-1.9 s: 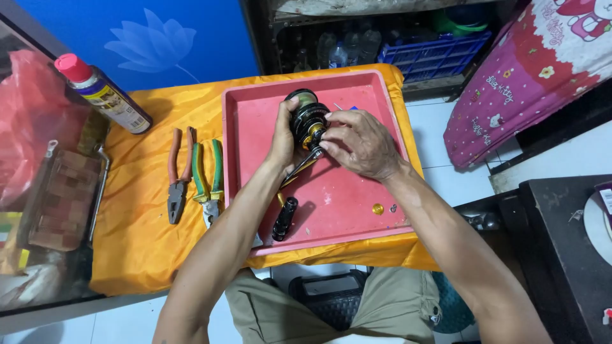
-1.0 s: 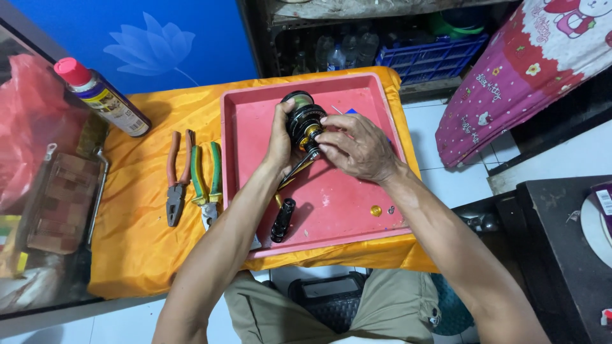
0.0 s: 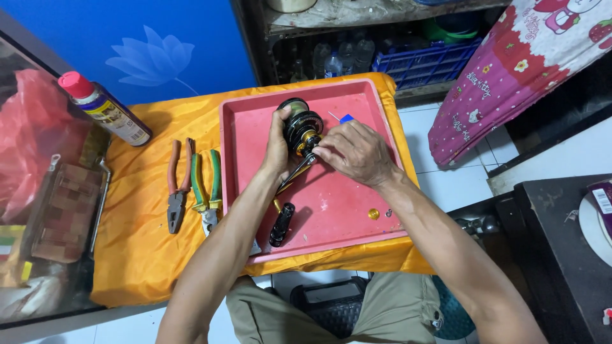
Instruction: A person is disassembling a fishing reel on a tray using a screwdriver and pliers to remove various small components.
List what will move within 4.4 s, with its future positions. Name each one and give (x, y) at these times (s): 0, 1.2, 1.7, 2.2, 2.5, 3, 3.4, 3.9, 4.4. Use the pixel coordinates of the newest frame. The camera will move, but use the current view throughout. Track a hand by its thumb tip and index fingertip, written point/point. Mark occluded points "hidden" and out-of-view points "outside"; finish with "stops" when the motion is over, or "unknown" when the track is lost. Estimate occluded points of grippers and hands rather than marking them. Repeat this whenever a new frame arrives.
gold drag lever with knob: (310, 140) (310, 141) (309, 140) (309, 140) (310, 141) (308, 139) (314, 144) (314, 145) (320, 148)
right hand: (319, 148)/(323, 144) (319, 150)/(317, 144) (321, 149)/(315, 146) (319, 151)/(314, 146) (318, 152)/(316, 147) (318, 150)/(316, 143) (352, 199)/(360, 194) (307, 154)/(320, 145) (313, 157)/(328, 152)

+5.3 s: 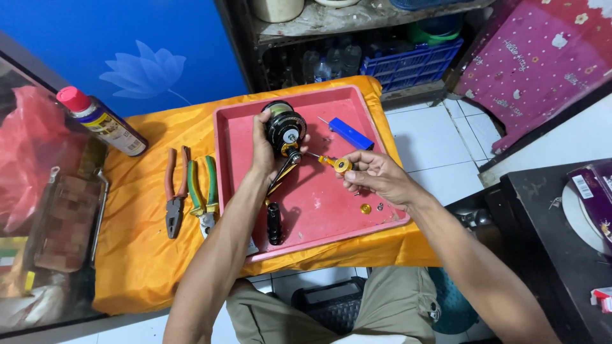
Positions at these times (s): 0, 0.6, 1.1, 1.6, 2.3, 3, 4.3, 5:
gold drag lever with knob: (340, 165) (337, 184) (336, 188) stops
silver-white round washer: (291, 137) (290, 136) (291, 137) (293, 138) (297, 141) (296, 145) (339, 184) (341, 182)
left hand: (269, 105)/(290, 119) (269, 104)/(290, 118) (271, 106)/(291, 118) (272, 108)/(292, 119) (279, 114)/(290, 120) (279, 112)/(290, 120) (279, 111)/(295, 122) (267, 109)/(293, 117)
right hand: (346, 175)/(338, 164) (340, 196)/(337, 176) (340, 201)/(338, 185) (345, 193)/(347, 168) (293, 148)/(304, 135) (302, 148)/(301, 141) (345, 193)/(344, 190) (300, 132)/(299, 122)

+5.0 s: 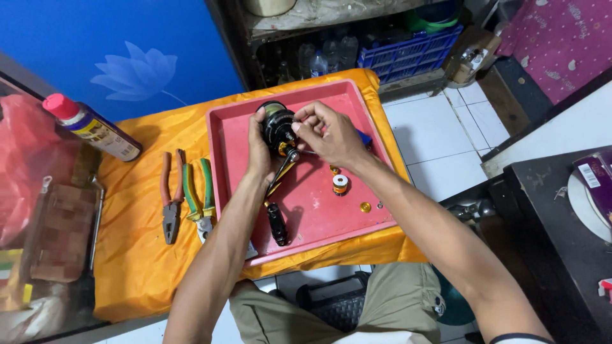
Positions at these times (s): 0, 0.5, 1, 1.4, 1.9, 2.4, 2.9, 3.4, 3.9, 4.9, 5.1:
blue folding hex key set: (364, 138) (364, 138) (364, 138) (364, 138) (364, 138) (329, 120) hidden hidden hidden hidden hidden
left hand: (261, 106)/(289, 113) (264, 102)/(299, 117) (264, 103)/(297, 117) (267, 104)/(296, 113) (243, 104)/(284, 113) (242, 104)/(281, 112) (250, 102)/(276, 107) (253, 103)/(272, 109) (257, 99)/(269, 110) (271, 102)/(266, 106) (272, 105)/(266, 108)
right hand: (296, 129)/(294, 119) (304, 131)/(304, 123) (304, 138)/(306, 115) (300, 133)/(303, 125) (338, 128)/(338, 125) (341, 131)/(345, 113) (316, 149)/(311, 132) (315, 151)/(308, 132) (318, 147)/(310, 130) (320, 143)/(316, 120) (321, 136)/(325, 120)

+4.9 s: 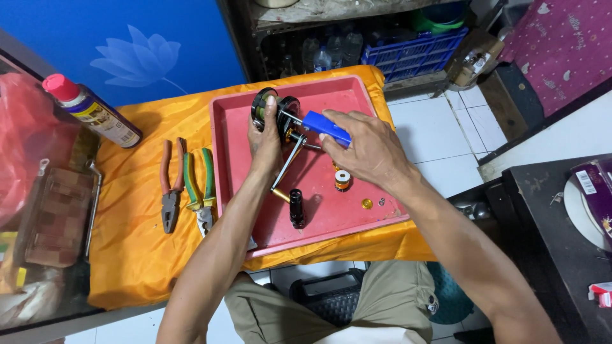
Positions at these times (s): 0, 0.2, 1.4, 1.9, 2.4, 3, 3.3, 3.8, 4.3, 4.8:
blue folding hex key set: (327, 128) (327, 127) (328, 137) (330, 134) (331, 131) (330, 136) (334, 134) (315, 110) (322, 105) (332, 123)
left hand: (277, 95)/(272, 99) (278, 98)/(271, 101) (280, 99)/(273, 105) (277, 99)/(272, 106) (277, 100)/(271, 108) (282, 100)/(275, 107) (285, 100)/(277, 105) (291, 105)/(276, 101) (294, 108)/(273, 99) (274, 96)/(272, 99)
right hand: (326, 138)/(322, 115) (327, 131)/(331, 115) (317, 145)/(328, 120) (326, 137)/(335, 138) (325, 139)/(333, 133) (322, 145)/(332, 133) (332, 146)/(340, 128) (296, 123)/(304, 131) (302, 124)/(315, 128) (315, 142)/(333, 149)

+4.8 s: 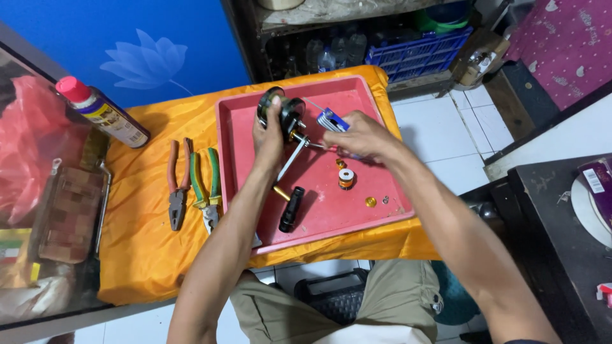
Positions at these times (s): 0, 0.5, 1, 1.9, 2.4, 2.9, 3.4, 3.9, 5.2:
black and gold fishing reel: (284, 112) (292, 116) (282, 113) (269, 111) (274, 111) (271, 111) (274, 111) (274, 110) (281, 113)
blue folding hex key set: (334, 121) (365, 159) (348, 133) (319, 128) (318, 119) (320, 122) (343, 134) (331, 133) (338, 118)
left hand: (278, 96)/(275, 99) (286, 100)/(294, 107) (267, 95)/(292, 105) (248, 101)/(279, 105) (250, 96)/(285, 106) (252, 94)/(282, 100) (263, 99)/(274, 99) (263, 101)/(273, 100) (279, 104)/(275, 104)
right hand: (317, 140)/(336, 148) (368, 178)/(378, 182) (346, 137)/(337, 138) (310, 140)/(297, 114) (307, 126)/(294, 101) (310, 128)/(296, 105) (327, 123)/(309, 108) (322, 133)/(307, 109) (332, 122)/(340, 109)

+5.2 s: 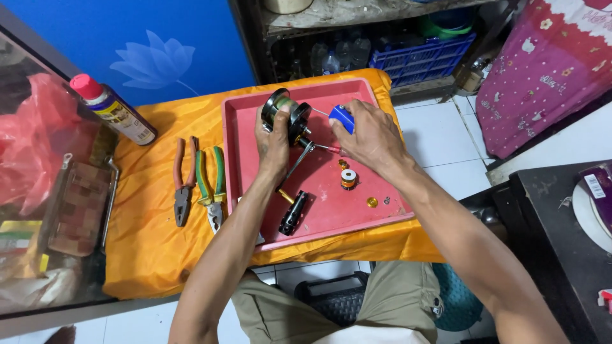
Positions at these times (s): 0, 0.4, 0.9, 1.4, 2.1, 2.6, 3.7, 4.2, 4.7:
blue folding hex key set: (342, 119) (340, 124) (342, 121) (338, 124) (335, 123) (337, 128) (334, 132) (338, 128) (339, 127)
right hand: (336, 123)/(345, 111) (332, 129)/(337, 115) (335, 128)/(338, 113) (332, 127)/(336, 118) (325, 127)/(343, 107) (326, 137)/(328, 112) (330, 138)/(338, 148) (336, 134)/(342, 142) (331, 128)/(337, 127)

